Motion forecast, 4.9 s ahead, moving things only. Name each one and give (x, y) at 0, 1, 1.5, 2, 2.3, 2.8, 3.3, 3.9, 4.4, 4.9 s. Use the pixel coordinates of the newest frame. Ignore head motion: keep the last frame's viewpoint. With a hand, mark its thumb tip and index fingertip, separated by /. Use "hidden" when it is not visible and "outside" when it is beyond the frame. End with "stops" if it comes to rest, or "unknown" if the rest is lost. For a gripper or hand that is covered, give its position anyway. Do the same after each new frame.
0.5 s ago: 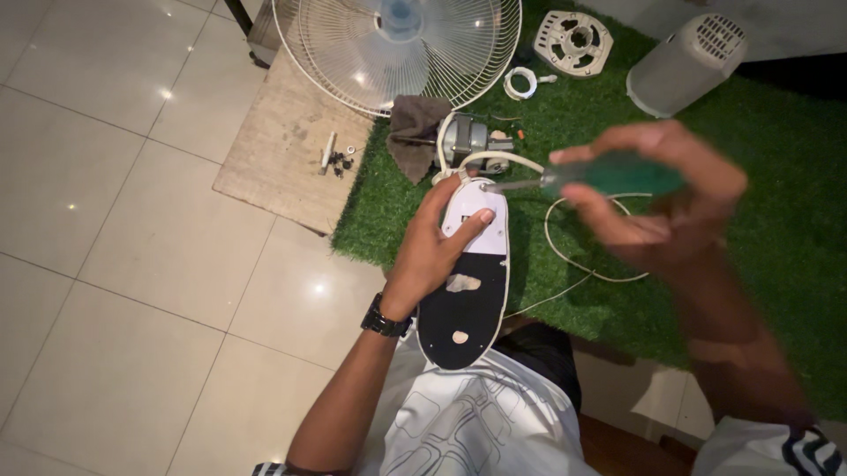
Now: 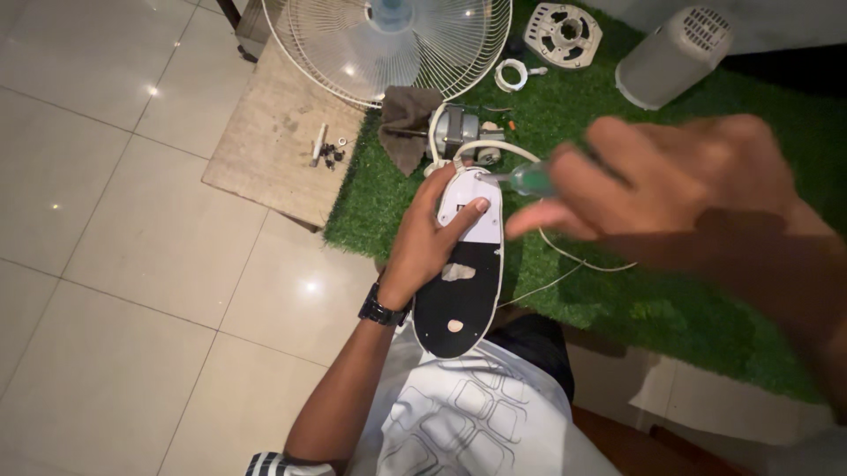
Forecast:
green-handled screwdriver: (532, 180) (519, 180) (587, 190) (619, 240) (596, 254) (595, 263) (580, 263) (571, 277) (572, 271) (587, 270)
white fan base with black-and-white back plate: (461, 260) (456, 254) (476, 257) (501, 203) (497, 202) (496, 207) (491, 208) stops
left hand: (483, 207)/(465, 165) (481, 198)/(459, 153) (504, 203)/(481, 160) (540, 225)/(539, 190) (530, 229)/(531, 196) (524, 236)/(527, 204) (519, 236)/(520, 205) stops
right hand: (540, 226)/(575, 168) (536, 231)/(568, 165) (608, 247)/(654, 198) (664, 267)/(632, 226) (603, 275)/(603, 271) (607, 281)/(607, 276) (585, 288)/(599, 261) (578, 273)/(557, 293) (581, 279)/(577, 288) (590, 289)/(592, 276)

